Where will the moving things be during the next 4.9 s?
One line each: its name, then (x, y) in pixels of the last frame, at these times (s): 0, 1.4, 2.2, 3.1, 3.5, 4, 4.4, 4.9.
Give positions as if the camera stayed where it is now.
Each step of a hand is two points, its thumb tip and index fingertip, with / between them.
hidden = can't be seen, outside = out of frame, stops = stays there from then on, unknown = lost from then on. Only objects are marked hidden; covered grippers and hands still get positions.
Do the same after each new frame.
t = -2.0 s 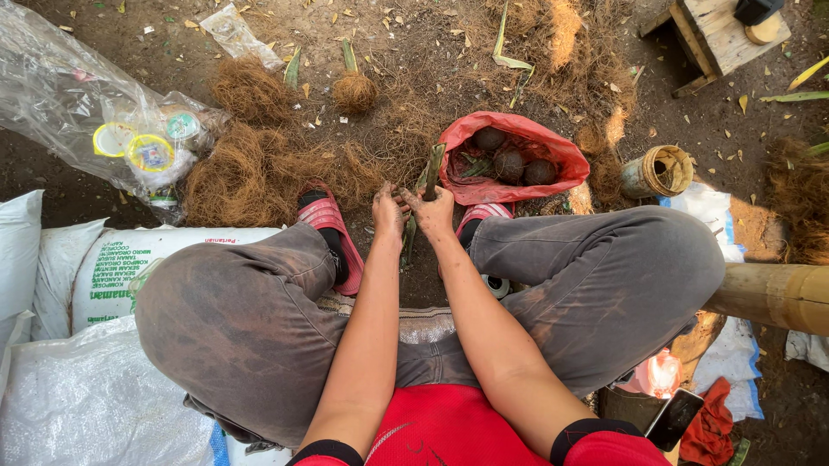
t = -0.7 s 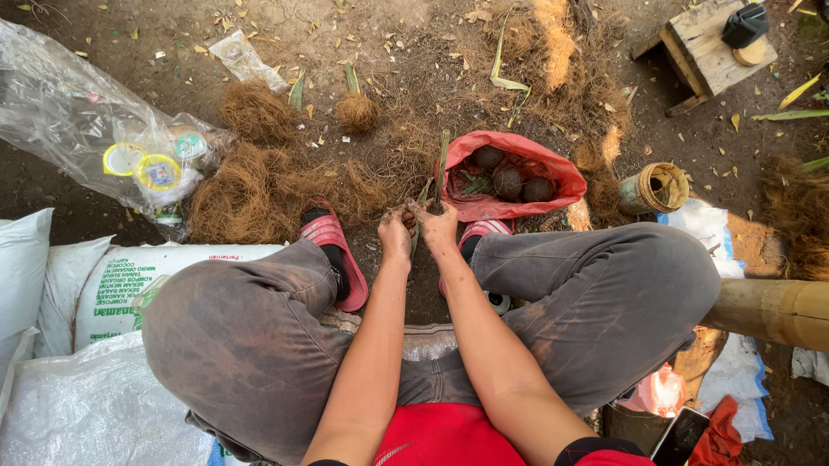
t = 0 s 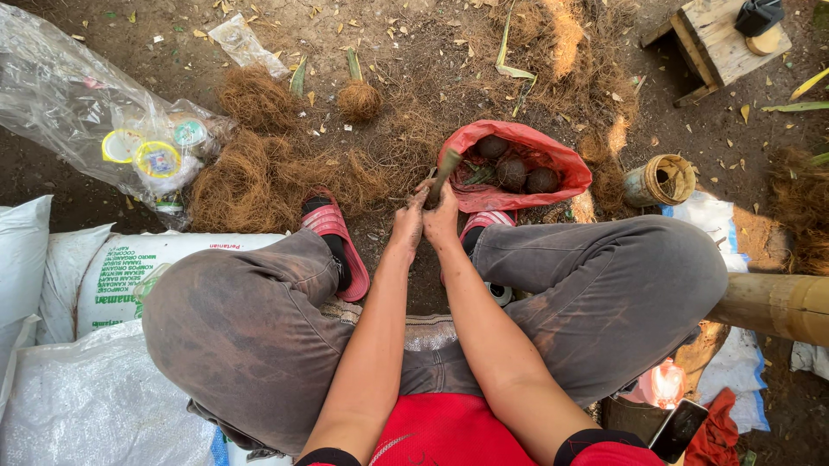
right hand: (412, 194)/(422, 188) (416, 201)/(415, 178) (408, 197)/(415, 179) (412, 199)/(416, 184) (412, 196)/(421, 181) (416, 195)/(422, 187) (410, 198)/(413, 184) (433, 183)/(417, 170)

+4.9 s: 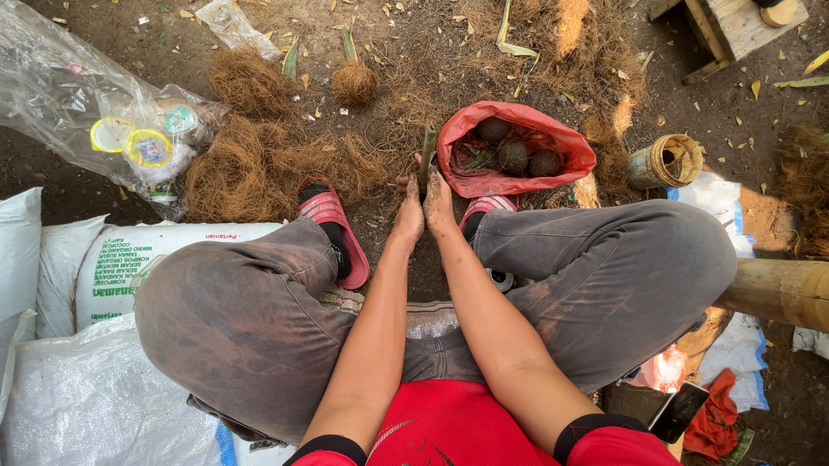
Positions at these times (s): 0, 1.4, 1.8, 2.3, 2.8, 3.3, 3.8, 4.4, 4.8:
left hand: (410, 178)/(426, 182) (410, 178)/(424, 175) (416, 181)/(432, 182) (425, 182)/(432, 180) (430, 184)/(433, 177) (435, 184)/(432, 180) (430, 187)/(432, 183) (420, 180)/(427, 178) (422, 182)/(425, 178)
right hand: (432, 170)/(416, 157) (409, 192)/(411, 175) (409, 187)/(409, 177) (410, 182)/(421, 178) (413, 183)/(424, 177) (411, 185)/(421, 179) (421, 180)/(430, 172) (417, 176)/(430, 171) (415, 178)/(421, 171)

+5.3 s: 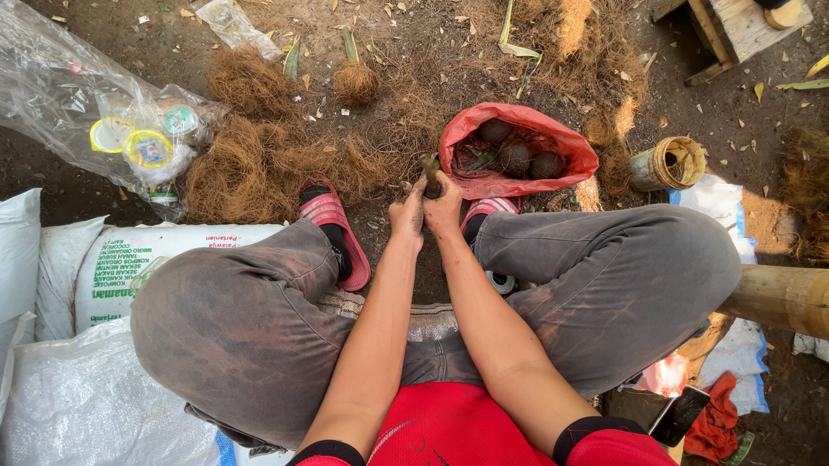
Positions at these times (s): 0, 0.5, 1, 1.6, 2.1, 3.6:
left hand: (422, 182)/(426, 188) (402, 179)/(404, 179) (403, 190)/(401, 191) (401, 184)/(417, 189) (416, 182)/(423, 187) (418, 187)/(423, 194)

